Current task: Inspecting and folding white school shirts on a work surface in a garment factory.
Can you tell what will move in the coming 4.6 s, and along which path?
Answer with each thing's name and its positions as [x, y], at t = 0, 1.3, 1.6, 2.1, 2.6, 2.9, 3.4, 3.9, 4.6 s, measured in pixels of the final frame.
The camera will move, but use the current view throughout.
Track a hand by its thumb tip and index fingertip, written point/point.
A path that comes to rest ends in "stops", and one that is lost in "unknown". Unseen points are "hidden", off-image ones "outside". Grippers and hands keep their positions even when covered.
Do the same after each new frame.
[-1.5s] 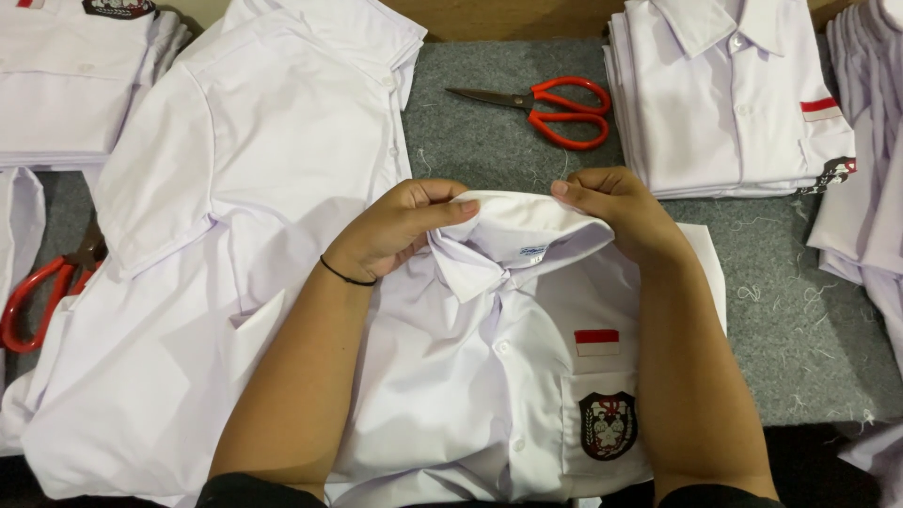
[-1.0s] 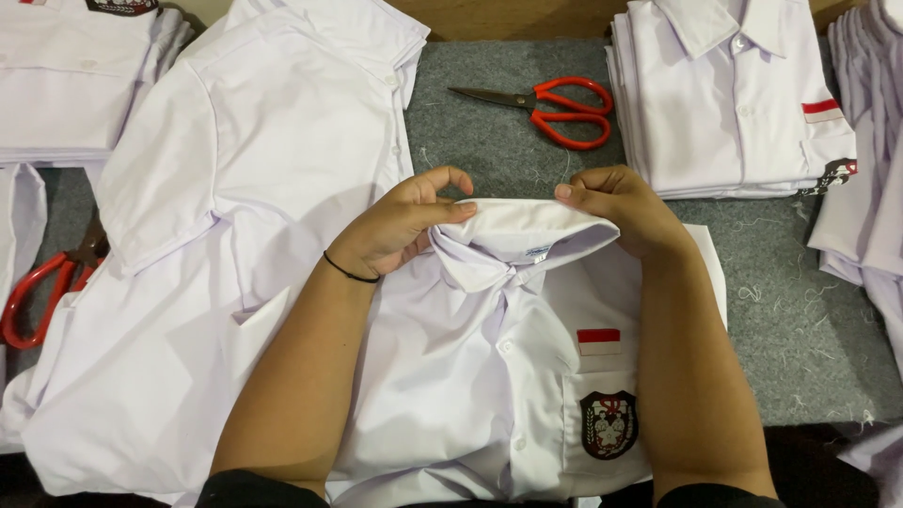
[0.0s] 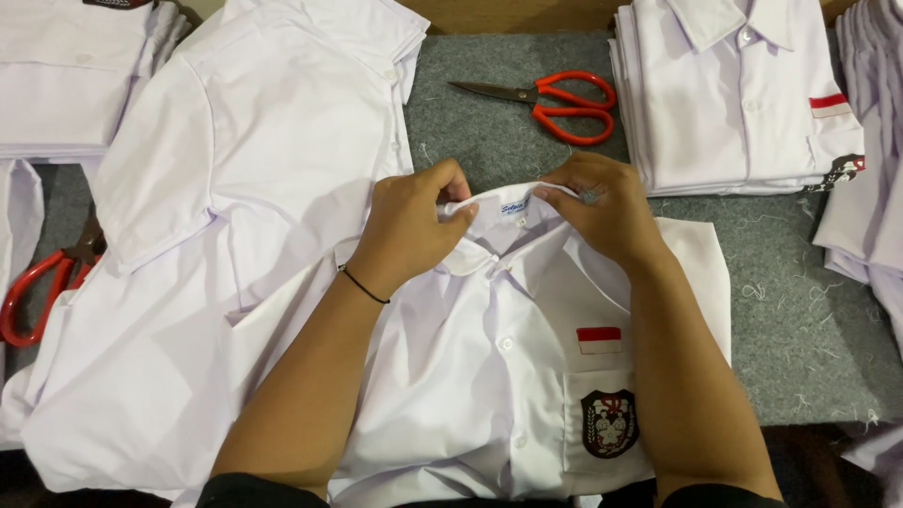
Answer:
left hand: [474, 215]/[465, 202] [486, 198]/[487, 199] [484, 196]/[492, 190] [454, 225]/[445, 212] [455, 215]/[461, 159] [450, 204]/[457, 164] [474, 205]/[478, 179] [479, 207]/[489, 183] [454, 185]/[466, 166]
right hand: [539, 188]/[537, 181] [532, 205]/[531, 199] [534, 193]/[535, 194] [558, 174]/[564, 174] [508, 204]/[505, 188] [516, 193]/[513, 187] [525, 213]/[522, 203] [515, 219]/[514, 221] [507, 200]/[506, 189]

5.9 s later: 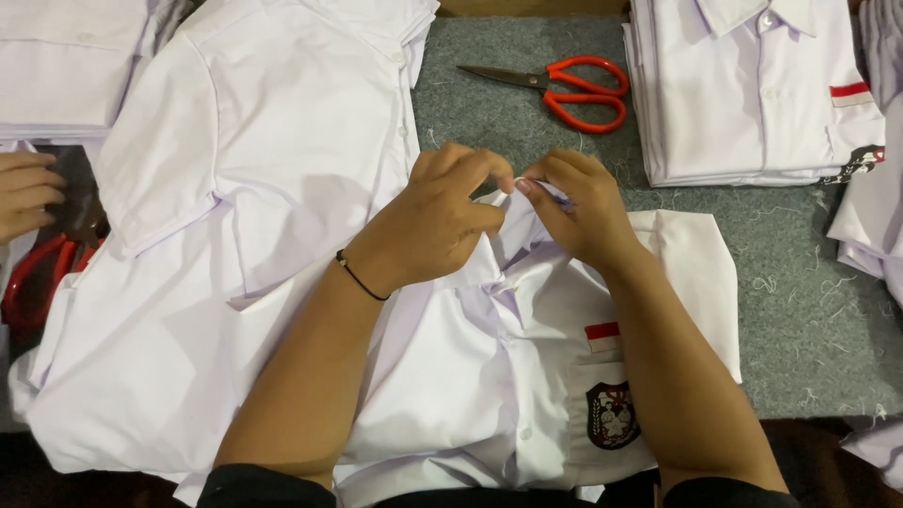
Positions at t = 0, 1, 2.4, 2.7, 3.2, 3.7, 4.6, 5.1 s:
left hand: [473, 208]/[488, 240] [457, 192]/[467, 203] [443, 184]/[446, 177] [452, 185]/[448, 179] [466, 187]/[456, 167] [450, 166]/[450, 149] [440, 189]/[458, 172] [445, 195]/[445, 192]
right hand: [524, 178]/[525, 186] [523, 237]/[517, 228] [523, 218]/[531, 212] [527, 220]/[538, 215] [533, 224]/[542, 222] [503, 239]/[512, 227] stops

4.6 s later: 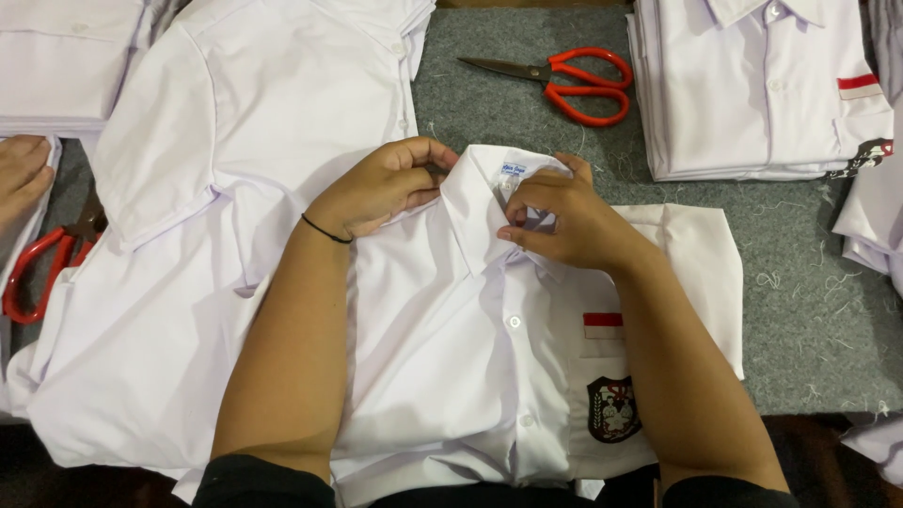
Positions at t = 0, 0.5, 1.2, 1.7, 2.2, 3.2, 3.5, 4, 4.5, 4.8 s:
left hand: [440, 183]/[458, 166] [445, 189]/[445, 186] [445, 192]/[445, 187] [455, 189]/[452, 190] [447, 182]/[454, 184] [465, 187]/[447, 204] [459, 195]/[445, 195] [460, 190]/[455, 174] [484, 190]/[478, 163] [465, 167]/[451, 167]
right hand: [507, 235]/[508, 224] [506, 234]/[510, 223] [508, 234]/[509, 227] [507, 234]/[509, 226] [508, 234]/[509, 225] [497, 196]/[515, 212] [492, 203]/[511, 218] [493, 207]/[513, 221] [516, 173]/[523, 184] [549, 150]/[542, 149]

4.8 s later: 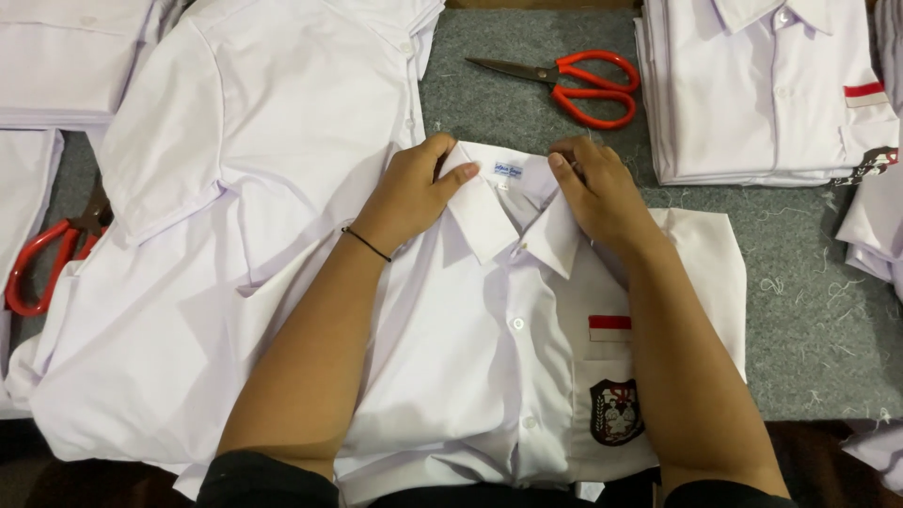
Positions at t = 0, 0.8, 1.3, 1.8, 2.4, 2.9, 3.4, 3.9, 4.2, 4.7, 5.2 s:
left hand: [472, 166]/[457, 167] [470, 158]/[460, 156] [471, 168]/[481, 135] [541, 232]/[538, 225] [557, 190]/[557, 161] [548, 177]/[546, 182] [566, 185]/[563, 178] [561, 180]/[556, 187] [560, 181]/[556, 187] [560, 179]/[552, 187] [559, 175]/[553, 177]
right hand: [556, 151]/[549, 150] [562, 163]/[568, 162] [556, 162]/[562, 155] [554, 164]/[554, 136] [569, 184]/[575, 173] [585, 202]/[599, 198] [580, 196]/[583, 198] [580, 202]/[582, 207] [580, 207]/[581, 208] [572, 208]/[578, 206] [570, 187]/[576, 190]

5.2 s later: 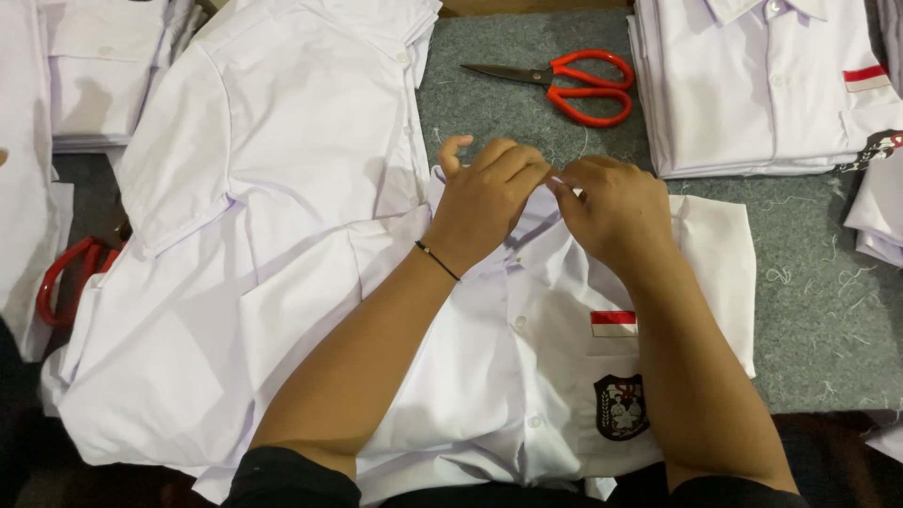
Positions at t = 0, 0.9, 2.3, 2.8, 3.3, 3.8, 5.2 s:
left hand: [547, 171]/[542, 174] [516, 225]/[502, 227] [517, 248]/[506, 171] [515, 244]/[526, 171] [514, 246]/[516, 164] [503, 185]/[492, 125] [503, 155]/[500, 153]
right hand: [561, 183]/[568, 186] [518, 168]/[544, 174] [509, 219]/[529, 172] [539, 172]/[554, 150] [538, 158]/[549, 153] [551, 170]/[558, 164] [565, 169]/[566, 175]

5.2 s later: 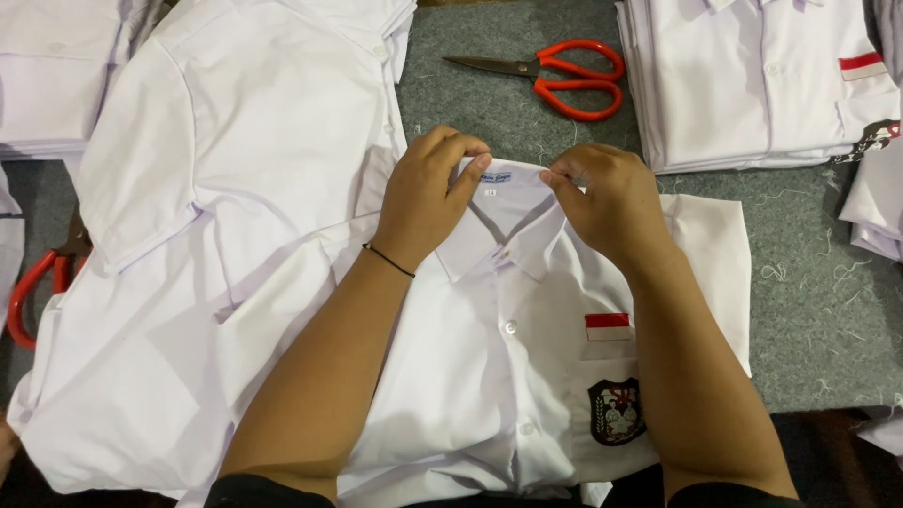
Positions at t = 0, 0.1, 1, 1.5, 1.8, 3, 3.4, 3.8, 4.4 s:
left hand: [489, 159]/[486, 156] [491, 165]/[487, 158] [521, 192]/[533, 177] [526, 195]/[535, 181] [535, 198]/[534, 177] [464, 161]/[441, 146] [467, 156]/[440, 138] [444, 144]/[431, 153] [452, 181]/[449, 146]
right hand: [555, 172]/[556, 178] [555, 173]/[556, 179] [559, 171]/[553, 167] [549, 172]/[548, 173] [550, 169]/[548, 172] [542, 176]/[541, 138] [537, 169]/[530, 119] [536, 171]/[536, 133] [566, 161]/[548, 159]

